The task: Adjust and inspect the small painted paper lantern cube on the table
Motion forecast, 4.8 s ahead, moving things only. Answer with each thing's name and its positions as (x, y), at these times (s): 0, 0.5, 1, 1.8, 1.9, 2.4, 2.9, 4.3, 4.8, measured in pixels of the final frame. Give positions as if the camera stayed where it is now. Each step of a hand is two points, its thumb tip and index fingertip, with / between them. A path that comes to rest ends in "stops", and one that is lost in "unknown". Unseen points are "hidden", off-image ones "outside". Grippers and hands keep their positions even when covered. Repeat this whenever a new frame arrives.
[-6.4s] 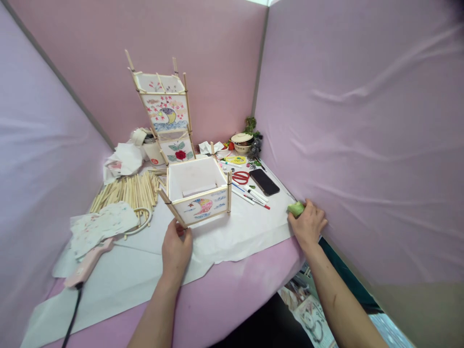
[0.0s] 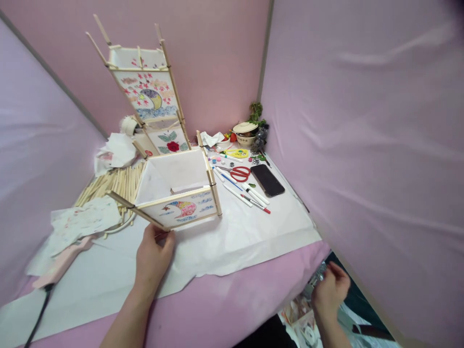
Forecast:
stained white wipe: (81, 222) (81, 222) (81, 222) (81, 222) (81, 222) (81, 222) (89, 220) (242, 222) (263, 241)
left hand: (174, 231)/(166, 227) (171, 234)/(163, 222) (169, 235)/(164, 224) (165, 241)/(166, 225) (160, 243)/(160, 225) (126, 257)/(132, 243) (81, 229)/(78, 224) (250, 241)/(258, 226) (276, 270)/(286, 258)
right hand: (327, 265)/(329, 262) (270, 302)/(268, 299) (216, 223)/(220, 217) (218, 228)/(221, 212) (221, 227)/(223, 210) (232, 207)/(234, 208) (231, 204)/(234, 206) unknown

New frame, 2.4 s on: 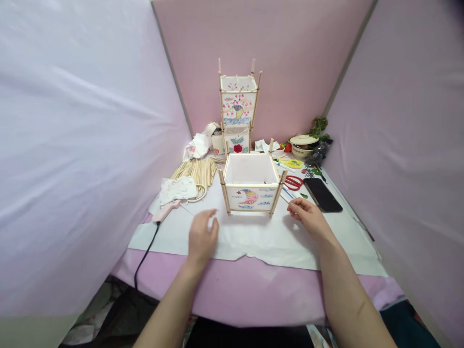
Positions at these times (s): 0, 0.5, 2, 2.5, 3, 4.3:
stained white wipe: (178, 189) (182, 187) (297, 220) (316, 243) (296, 233) (180, 186)
left hand: (210, 215)/(213, 207) (181, 190)/(179, 187) (306, 236)/(316, 226) (330, 271)/(342, 265) (301, 251)/(312, 246) (235, 211)/(236, 208)

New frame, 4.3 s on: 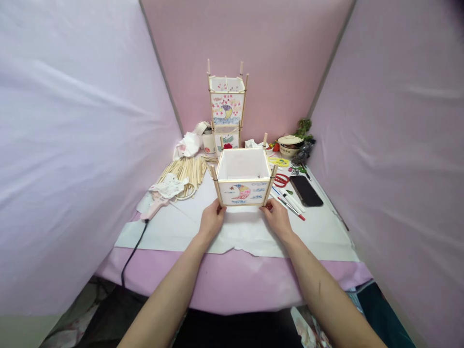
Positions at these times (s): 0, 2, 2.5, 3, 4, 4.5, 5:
left hand: (224, 208)/(225, 205) (219, 187)/(221, 185) (215, 212)/(215, 198) (226, 208)/(226, 203) (224, 215)/(224, 196) (213, 214)/(215, 196) (175, 191)/(177, 186)
right hand: (262, 208)/(263, 207) (267, 208)/(260, 198) (265, 209)/(259, 200) (263, 210)/(259, 196) (283, 192)/(282, 191) (273, 194)/(273, 191) (269, 195)/(269, 193)

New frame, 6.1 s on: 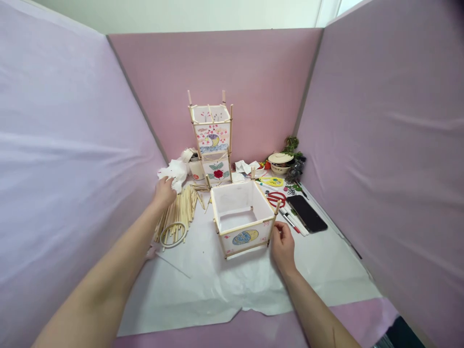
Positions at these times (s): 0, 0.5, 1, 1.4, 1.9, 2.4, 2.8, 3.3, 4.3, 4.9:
small painted paper lantern cube: (242, 219) (242, 218) (235, 221) (234, 226) (235, 225) (237, 226) (237, 226) (238, 237) (238, 235) (238, 233)
left hand: (174, 191)/(175, 181) (232, 255)/(223, 236) (220, 260)/(222, 244) (217, 271)/(221, 259) (219, 268)/(223, 257) (219, 271)/(221, 250) (219, 272)/(216, 247) (209, 262)/(203, 227) (217, 258)/(215, 249) (215, 256)/(212, 223)
right hand: (275, 227)/(272, 225) (276, 230)/(271, 225) (251, 216)/(250, 205) (255, 215)/(253, 215) (256, 215)/(253, 215) unknown

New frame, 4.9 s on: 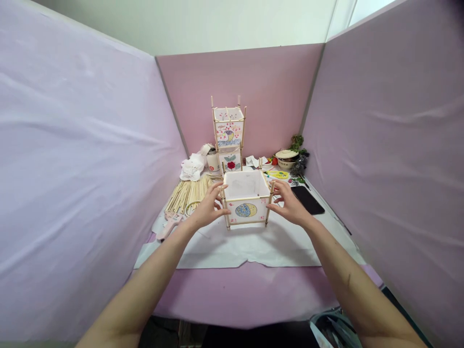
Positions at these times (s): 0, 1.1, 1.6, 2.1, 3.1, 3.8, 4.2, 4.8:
left hand: (230, 212)/(228, 190) (230, 221)/(230, 223) (212, 207)/(211, 198) (219, 206)/(221, 196) (224, 207)/(232, 201) (240, 218)/(232, 204) (235, 226)/(232, 220) (234, 221)/(232, 213)
right hand: (268, 205)/(268, 184) (270, 215)/(270, 215) (282, 205)/(279, 196) (279, 201)/(269, 193) (281, 205)/(265, 200) (278, 203)/(270, 199) (274, 215)/(273, 211) (269, 218)/(272, 218)

